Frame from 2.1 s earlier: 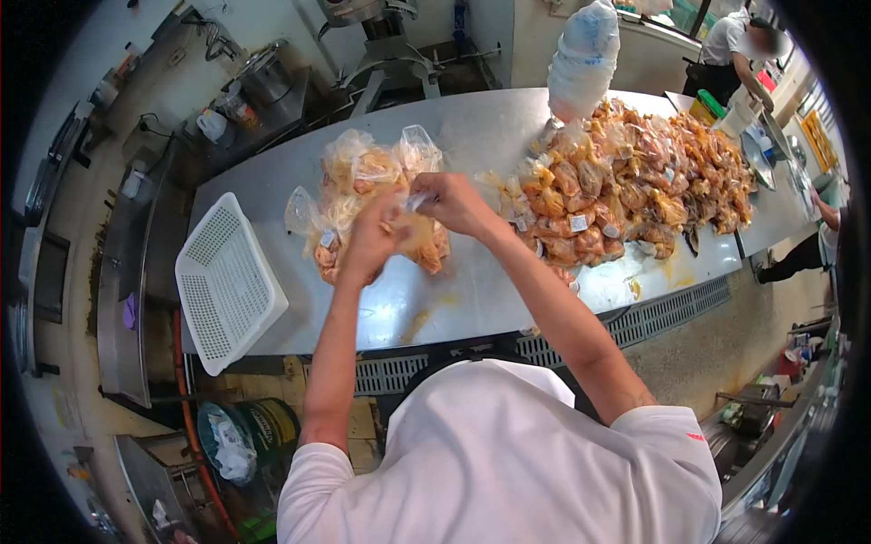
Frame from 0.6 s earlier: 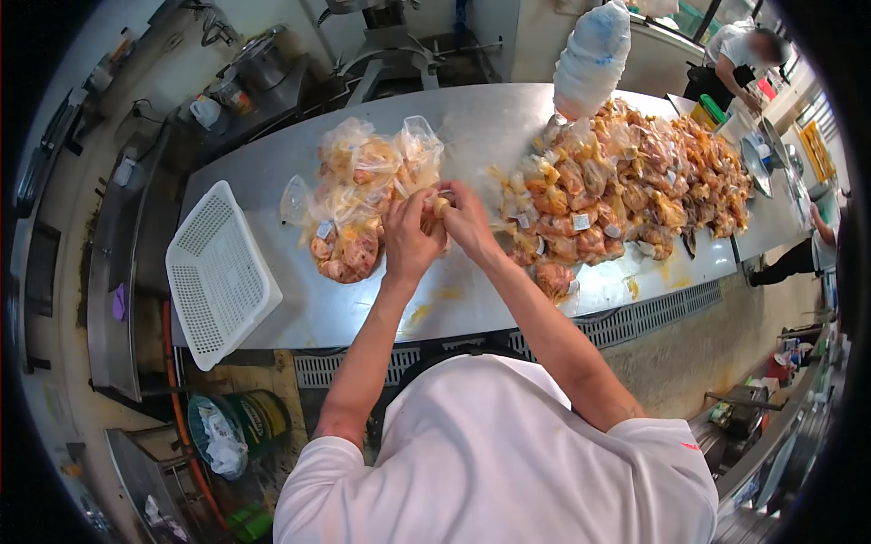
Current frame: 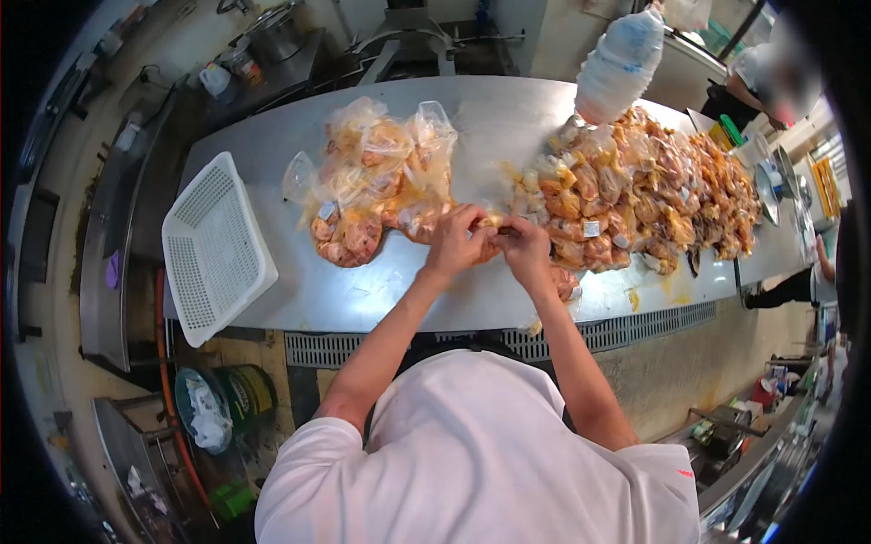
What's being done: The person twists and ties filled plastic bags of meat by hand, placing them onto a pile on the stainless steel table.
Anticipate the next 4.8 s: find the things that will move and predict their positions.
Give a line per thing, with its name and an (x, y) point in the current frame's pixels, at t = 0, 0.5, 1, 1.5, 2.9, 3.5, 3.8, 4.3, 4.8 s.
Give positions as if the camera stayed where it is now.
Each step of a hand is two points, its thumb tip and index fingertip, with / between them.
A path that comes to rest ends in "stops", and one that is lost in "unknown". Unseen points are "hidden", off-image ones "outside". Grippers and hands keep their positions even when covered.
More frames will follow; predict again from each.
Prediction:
clear plastic bag of marinated meat: (425, 197) (432, 190) (433, 197) (408, 171) (456, 209) (450, 198) (454, 204) (482, 238) (496, 202)
left hand: (491, 232)/(486, 226) (436, 161)/(427, 162) (433, 184)/(429, 181) (377, 147)/(374, 154) (423, 212)/(437, 191) (452, 201)/(445, 170) (449, 189)/(441, 164) (495, 224)/(486, 224) (358, 129)/(349, 125)
right hand: (490, 237)/(494, 226) (493, 209)/(499, 180) (455, 190)/(452, 158) (438, 159)/(438, 148) (448, 207)/(444, 201) (463, 194)/(454, 185) (456, 197)/(454, 190) (485, 227)/(486, 215) (504, 215)/(510, 198)

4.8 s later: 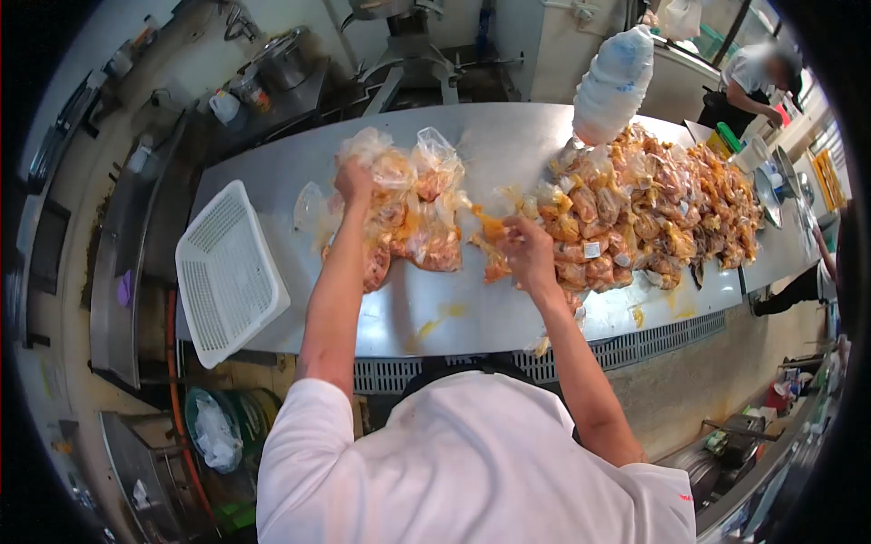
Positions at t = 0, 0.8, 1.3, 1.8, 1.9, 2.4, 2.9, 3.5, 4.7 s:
clear plastic bag of marinated meat: (359, 170) (439, 245) (470, 243) (476, 275) (475, 276) (444, 242) (453, 243) (488, 272) hidden
clear plastic bag of marinated meat: (334, 245) (334, 245) (334, 245) (334, 245) (334, 245) (334, 245) (334, 245) (334, 245) (438, 263)
left hand: (364, 161)/(356, 157) (381, 211)/(377, 211) (457, 199)/(439, 199) (443, 247)/(464, 227) (418, 254)/(438, 239) (441, 222)/(452, 223) (446, 220)/(435, 204) (496, 267)/(490, 260) (441, 232)/(417, 242)
right hand: (505, 242)/(510, 225) (439, 211)/(446, 192) (441, 258)/(445, 236) (447, 237)/(447, 231) (446, 260)/(452, 254) (436, 219)/(434, 217) (456, 229)/(460, 228) (491, 252)/(498, 242) (443, 233)/(435, 207)

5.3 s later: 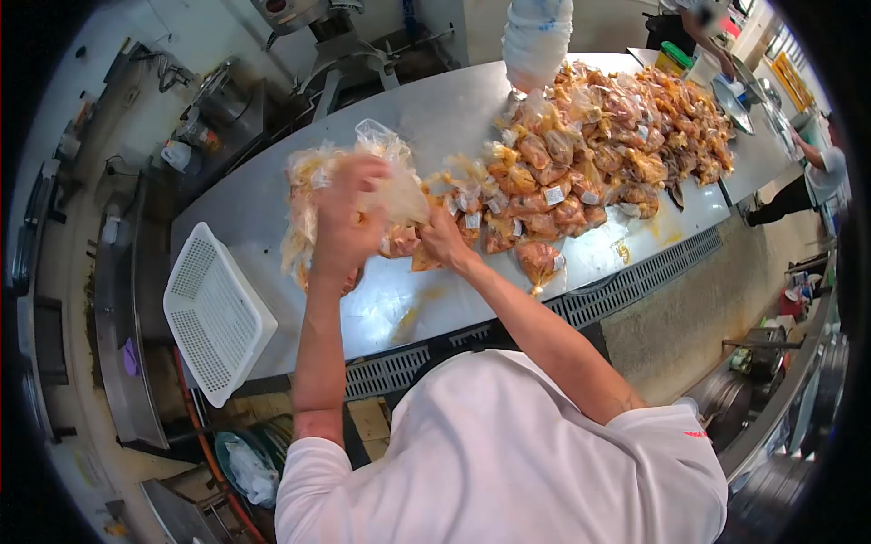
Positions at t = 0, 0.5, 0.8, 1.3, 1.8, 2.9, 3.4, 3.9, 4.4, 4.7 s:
clear plastic bag of marinated meat: (423, 245) (416, 213) (402, 230) (404, 224) (448, 242) hidden hidden hidden hidden hidden
clear plastic bag of marinated meat: (377, 162) (377, 162) (377, 162) (377, 162) (377, 162) (394, 153) (396, 220) (408, 203) (417, 211) (374, 223)
left hand: (386, 192)/(379, 179) (410, 242)/(413, 242) (394, 211)/(404, 210) (395, 207)/(384, 198) (452, 242)/(442, 237) (383, 169)/(366, 165) (395, 188)/(389, 181) (367, 168)/(344, 149) (379, 230)/(377, 215) (399, 220)/(404, 207)
right hand: (417, 223)/(408, 212) (415, 203)/(415, 191) (401, 212)/(397, 207) (411, 213)/(415, 208) (445, 241)/(449, 231) (417, 145)/(404, 121) (390, 181)/(395, 131) (407, 198)/(400, 190) (419, 208)/(411, 196) (375, 209)/(379, 213)

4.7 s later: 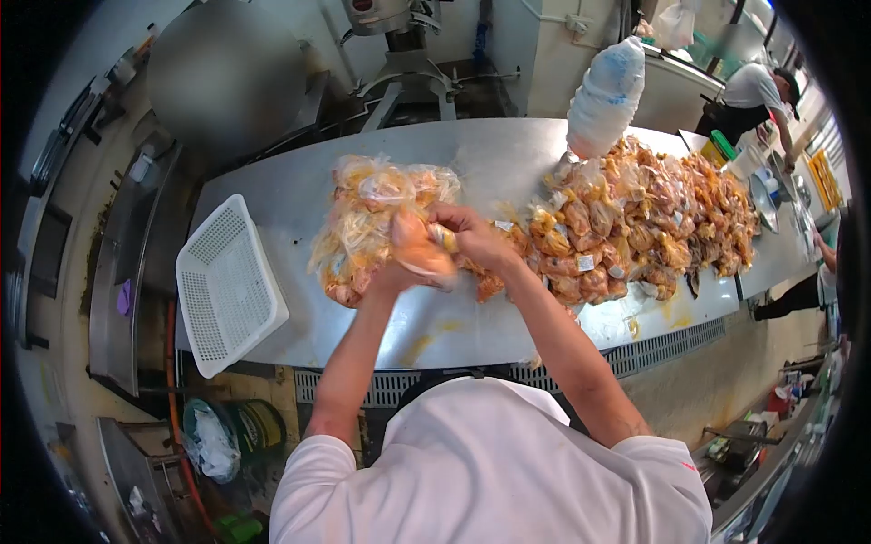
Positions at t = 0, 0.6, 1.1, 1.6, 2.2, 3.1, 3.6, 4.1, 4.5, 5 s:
clear plastic bag of marinated meat: (422, 250) (442, 245) (457, 263) (490, 243) hidden hidden hidden hidden hidden hidden
clear plastic bag of marinated meat: hidden (385, 194) (385, 194) (382, 200) (415, 250) (436, 259) (443, 238) (431, 239) (436, 248) (498, 286)
left hand: (448, 254)/(455, 243) (439, 230)/(429, 212) (455, 257)/(448, 250) (397, 202)/(391, 196) (372, 242)/(359, 235) (432, 227)/(442, 200) (437, 262)/(442, 257) (438, 239)/(430, 203) (425, 229)/(416, 221) (501, 290)/(495, 286)
right hand: (429, 238)/(432, 243) (441, 221)/(435, 214) (459, 257)/(461, 242) (499, 243)/(499, 219) (447, 241)/(446, 227) (436, 238)/(432, 234) (438, 225)/(439, 220) (437, 219)/(431, 216) (434, 241)/(430, 241) (496, 265)/(500, 251)

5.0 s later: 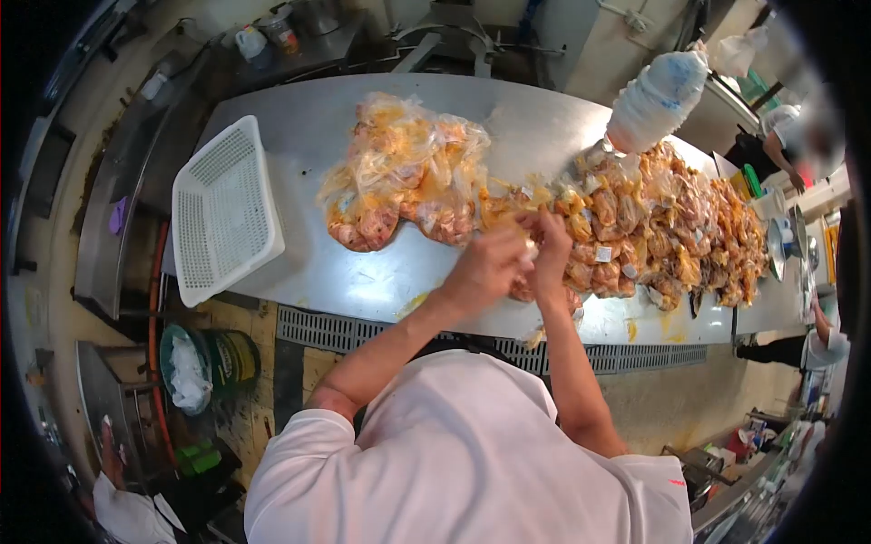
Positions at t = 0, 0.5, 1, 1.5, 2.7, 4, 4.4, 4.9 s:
clear plastic bag of marinated meat: (528, 258) (563, 231) (542, 197) hidden hidden hidden hidden hidden
clear plastic bag of marinated meat: hidden hidden hidden (436, 178) (456, 212) (443, 213) (457, 218) (511, 234)
left hand: (526, 264)/(521, 257) (551, 245)/(559, 207) (533, 192)/(551, 170) (422, 168)/(417, 160) (464, 184)/(456, 167) (451, 213)/(448, 173) (449, 197)/(440, 177) (522, 265)/(524, 260)
right hand: (520, 235)/(528, 221) (568, 247)/(558, 217) (533, 231)/(554, 179) (466, 190)/(459, 142) (454, 206)/(447, 203) (450, 196)/(449, 195) (458, 212)/(456, 208) (521, 237)/(527, 229)

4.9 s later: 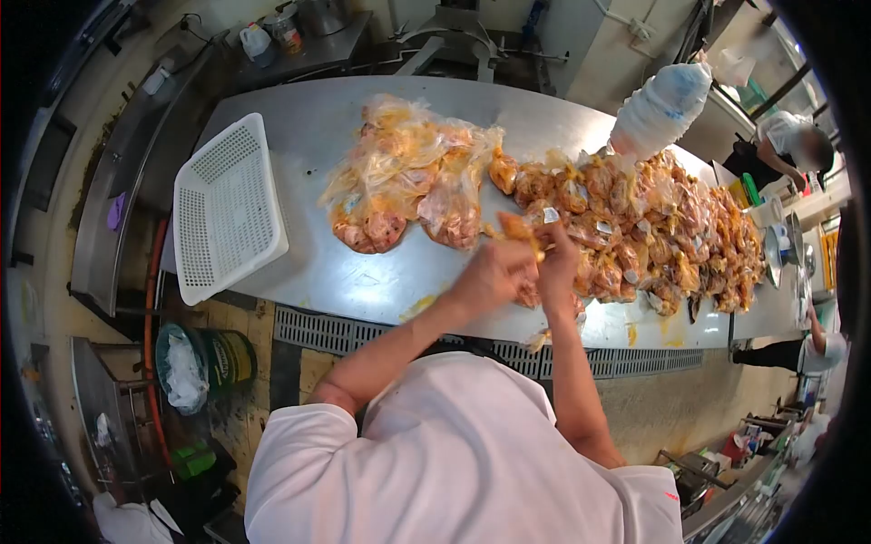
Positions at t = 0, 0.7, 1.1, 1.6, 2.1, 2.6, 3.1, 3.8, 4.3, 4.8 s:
clear plastic bag of marinated meat: (452, 215) (483, 208) (485, 223) (515, 237) (513, 262) (477, 274) (438, 238) (478, 235) (547, 256) hidden
left hand: (533, 269)/(534, 264) (474, 207)/(480, 191) (453, 207)/(457, 180) (514, 207)/(508, 199) (485, 241)/(519, 220) (448, 237)/(432, 245) (460, 238)/(462, 237) (468, 221)/(464, 210) (531, 266)/(531, 257) (368, 142)/(364, 140)
right hand: (530, 242)/(535, 233) (497, 212)/(502, 189) (507, 205)/(507, 192) (481, 235)/(500, 193) (479, 229)/(480, 221) (462, 261)/(468, 254) (456, 228)/(450, 226) (483, 238)/(489, 237) (553, 249)/(559, 239) (494, 218)/(501, 187)

